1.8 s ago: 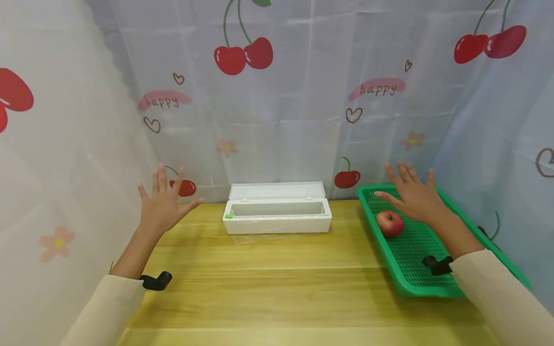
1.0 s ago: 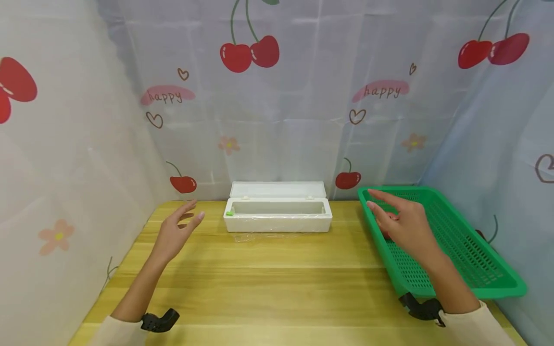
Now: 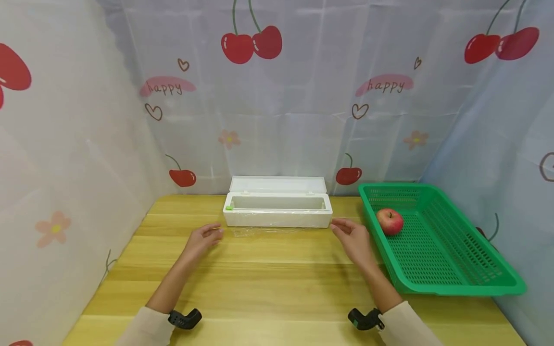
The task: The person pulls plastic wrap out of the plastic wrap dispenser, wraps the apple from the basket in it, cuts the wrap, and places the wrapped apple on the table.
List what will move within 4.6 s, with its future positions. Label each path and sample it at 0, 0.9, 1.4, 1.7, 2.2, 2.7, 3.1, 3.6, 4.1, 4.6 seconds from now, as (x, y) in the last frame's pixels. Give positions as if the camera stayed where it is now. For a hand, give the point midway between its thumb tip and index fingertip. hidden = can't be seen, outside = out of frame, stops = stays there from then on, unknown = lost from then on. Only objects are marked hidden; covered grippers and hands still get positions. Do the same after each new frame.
left hand: (224, 227) (230, 224) (240, 224) (240, 230) (241, 233) (235, 231) (235, 232) (236, 233) (232, 233) (230, 231)
right hand: (335, 222) (328, 225) (326, 225) (326, 226) (329, 225) (323, 223) (319, 225) (322, 228) stops

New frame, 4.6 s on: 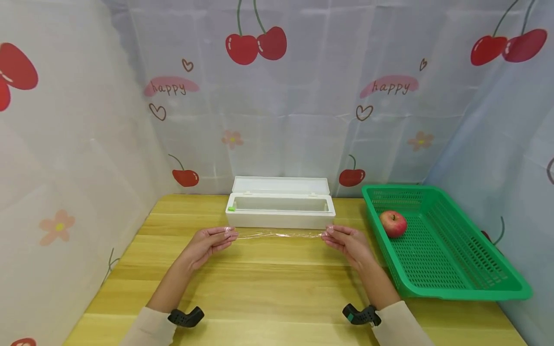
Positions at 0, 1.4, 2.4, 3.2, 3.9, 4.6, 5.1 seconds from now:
clear plastic wrap sheet: (280, 228) (281, 231) (281, 237) (281, 242) (281, 247) (281, 251) (282, 263)
left hand: (233, 232) (228, 236) (223, 245) (220, 252) (216, 257) (211, 263) (209, 289)
right hand: (329, 229) (335, 235) (339, 241) (345, 249) (350, 255) (356, 261) (352, 281)

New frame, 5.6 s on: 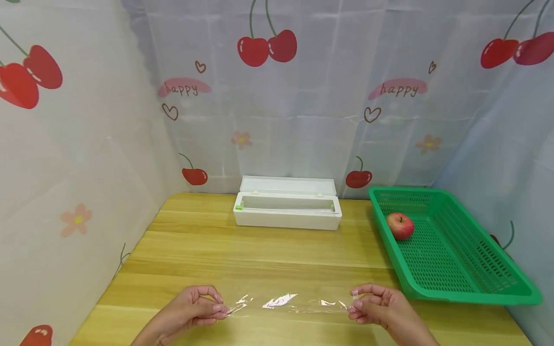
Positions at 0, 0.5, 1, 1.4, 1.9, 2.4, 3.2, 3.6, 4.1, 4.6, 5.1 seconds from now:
left hand: (222, 306) (227, 316) (233, 316) (236, 312) (232, 311) (231, 288) (242, 286) stops
right hand: (355, 300) (351, 311) (347, 312) (347, 311) (348, 309) (364, 289) (410, 226) (418, 210) (418, 205) (415, 203) (409, 212)

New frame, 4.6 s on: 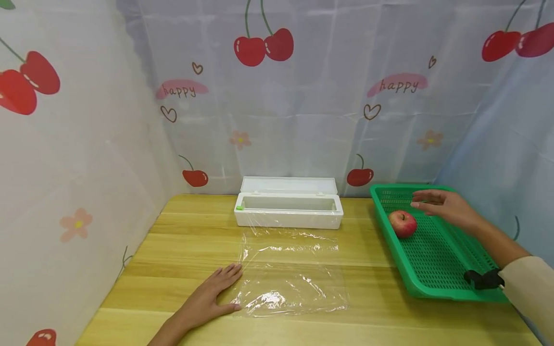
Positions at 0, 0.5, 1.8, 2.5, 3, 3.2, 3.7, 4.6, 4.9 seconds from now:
red apple: (403, 224) (403, 224) (402, 223) (410, 216) (425, 212) (431, 208) (430, 205) (389, 222) (370, 229)
right hand: (417, 201) (412, 210) (404, 221) (415, 212) (430, 208) (438, 205) (438, 201) (394, 218) (374, 226)

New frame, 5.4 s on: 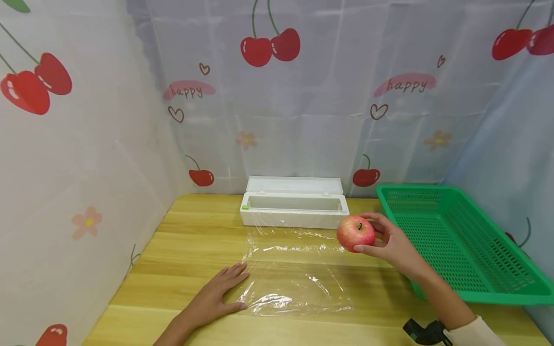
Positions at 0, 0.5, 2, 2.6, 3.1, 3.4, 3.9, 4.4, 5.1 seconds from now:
red apple: (356, 234) (335, 241) (295, 248) stops
right hand: (360, 232) (337, 239) (296, 247) (295, 248) (296, 249) (304, 246) (327, 265) (343, 292) (348, 301)

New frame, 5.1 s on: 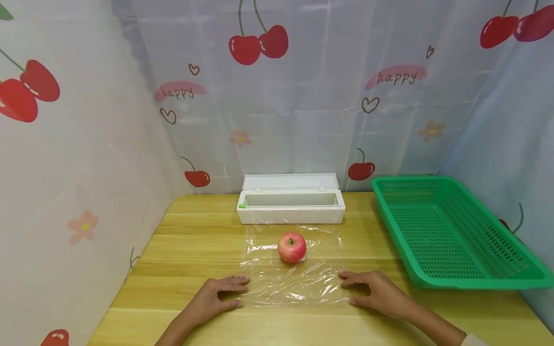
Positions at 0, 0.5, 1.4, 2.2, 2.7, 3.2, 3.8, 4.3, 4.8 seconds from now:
clear plastic wrap sheet: (293, 270) (293, 269) (314, 246) stops
left hand: (247, 297) (246, 292) (244, 259) (247, 242) (248, 239) (248, 242) (249, 247) (248, 243) (243, 234)
right hand: (346, 295) (350, 293) (346, 255) (344, 239) (342, 237) (341, 238) stops

